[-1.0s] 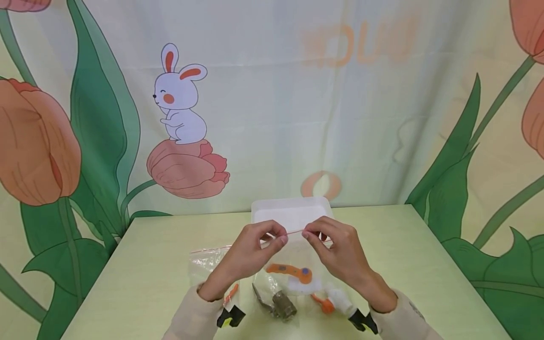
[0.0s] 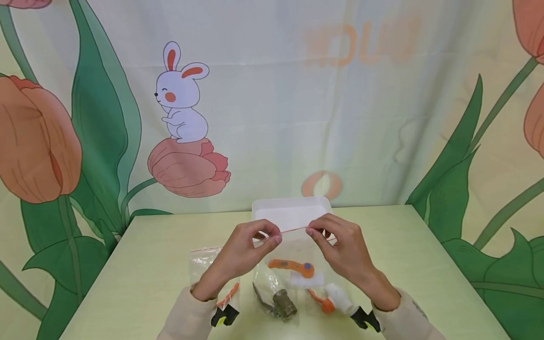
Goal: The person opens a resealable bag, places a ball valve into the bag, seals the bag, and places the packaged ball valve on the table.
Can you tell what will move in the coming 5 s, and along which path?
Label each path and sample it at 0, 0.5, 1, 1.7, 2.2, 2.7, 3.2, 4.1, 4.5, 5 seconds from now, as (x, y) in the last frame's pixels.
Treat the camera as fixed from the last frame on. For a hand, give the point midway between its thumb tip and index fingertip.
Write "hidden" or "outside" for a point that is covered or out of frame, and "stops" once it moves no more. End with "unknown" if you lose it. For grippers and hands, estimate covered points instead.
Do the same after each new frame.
clear resealable bag containing a white ball valve with orange handle: (294, 262) (294, 262) (295, 260) (294, 261) (294, 261) (297, 261) (296, 261) (298, 261) (293, 259) (309, 259)
left hand: (275, 231) (272, 233) (269, 233) (267, 235) (265, 235) (263, 235) (260, 236) (257, 237) (254, 234) (272, 230)
right hand: (297, 226) (298, 225) (300, 225) (301, 225) (302, 224) (304, 223) (302, 224) (305, 222) (308, 222) (331, 224)

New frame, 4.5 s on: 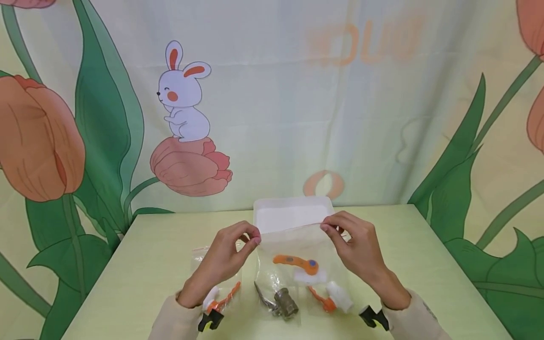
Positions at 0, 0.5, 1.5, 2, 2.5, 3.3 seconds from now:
clear resealable bag containing a white ball valve with orange handle: (295, 258) (311, 258) (378, 273) (395, 285) (392, 293) (381, 279)
left hand: (256, 233) (273, 229) (333, 245) (352, 256) (349, 261) (336, 241)
right hand: (310, 221) (332, 223) (393, 234) (410, 245) (403, 248) (386, 231)

